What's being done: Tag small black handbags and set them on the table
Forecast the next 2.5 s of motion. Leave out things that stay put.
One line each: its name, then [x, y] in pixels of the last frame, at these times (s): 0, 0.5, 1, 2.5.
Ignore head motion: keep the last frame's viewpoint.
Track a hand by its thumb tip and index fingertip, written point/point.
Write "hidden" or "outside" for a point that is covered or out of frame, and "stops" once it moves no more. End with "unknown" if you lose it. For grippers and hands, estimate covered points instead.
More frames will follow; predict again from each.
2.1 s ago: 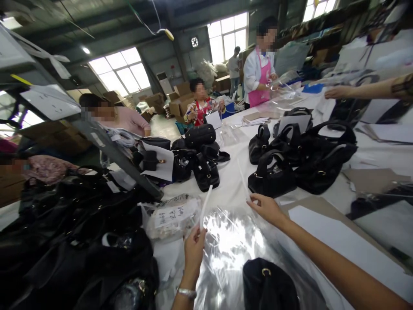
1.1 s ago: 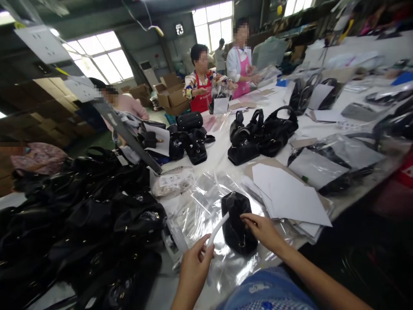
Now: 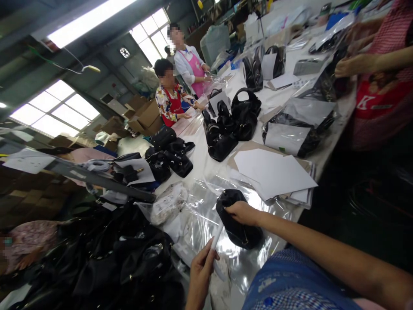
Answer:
white paper strip: [216, 239] [220, 237] [221, 224] hidden
left hand: [214, 249]/[213, 238] [219, 252]/[218, 241] [223, 230]/[223, 224] [234, 231]/[234, 224]
right hand: [229, 215]/[227, 220] [231, 212]/[225, 210] [229, 206]/[222, 204] [248, 235]/[237, 230]

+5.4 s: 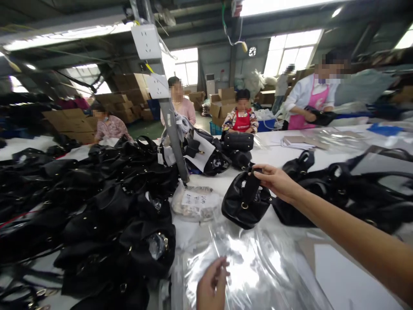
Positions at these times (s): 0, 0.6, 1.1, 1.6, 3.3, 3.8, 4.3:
small black handbag: [245, 200] outside outside outside outside outside outside
left hand: [226, 265]/[226, 259] outside outside outside outside outside [254, 292]/[259, 298]
right hand: [254, 173]/[253, 167] outside outside outside outside unknown

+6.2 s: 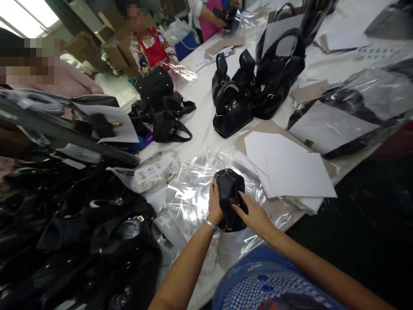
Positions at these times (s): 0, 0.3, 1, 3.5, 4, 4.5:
small black handbag: [230, 200] [228, 204] [247, 192] stops
right hand: [234, 204]/[235, 192] [236, 201]/[242, 209] [251, 241]/[252, 240] unknown

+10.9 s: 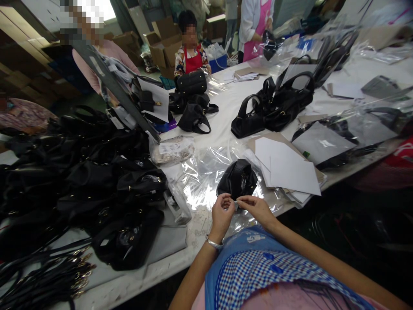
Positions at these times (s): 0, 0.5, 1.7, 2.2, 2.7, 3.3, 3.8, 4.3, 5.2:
white hang tag with string: [236, 205] [236, 205] [235, 204] [235, 205] [235, 205] [236, 204] [239, 210] [246, 212] [243, 193]
right hand: [239, 202]/[236, 200] [238, 202]/[236, 200] [238, 201]/[236, 199] [238, 202]/[236, 201] [238, 203]/[236, 201] [240, 201]/[238, 201] [242, 212]/[239, 208] [248, 205]/[245, 204] [235, 175]/[234, 174]

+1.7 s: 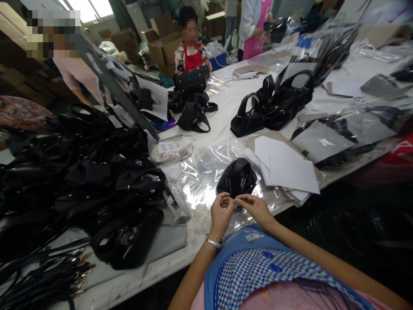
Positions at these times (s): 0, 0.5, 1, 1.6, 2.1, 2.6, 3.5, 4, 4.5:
white hang tag with string: [235, 203] [234, 204] [235, 204] [235, 203] [239, 209] [245, 211] [243, 192] [241, 182] [241, 185]
right hand: [237, 200]/[236, 198] [237, 201]/[235, 199] [237, 201]/[235, 200] [240, 200]/[237, 200] [242, 211]/[239, 207] [247, 204]/[244, 203] [234, 174]/[233, 172] [251, 185]/[241, 184] [243, 194]/[240, 196]

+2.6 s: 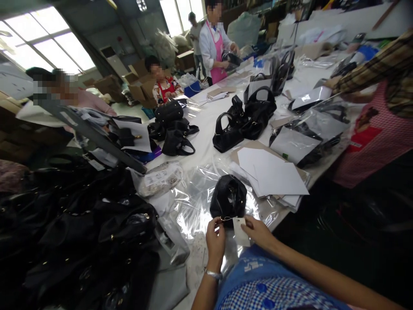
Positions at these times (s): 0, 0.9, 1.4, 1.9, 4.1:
white hang tag with string: [241, 232] [234, 211] [231, 201] [232, 203] hidden
right hand: [241, 223]/[239, 223] [222, 193]/[221, 192] [241, 202]/[231, 202] [235, 213]/[234, 216] [230, 202]/[228, 198]

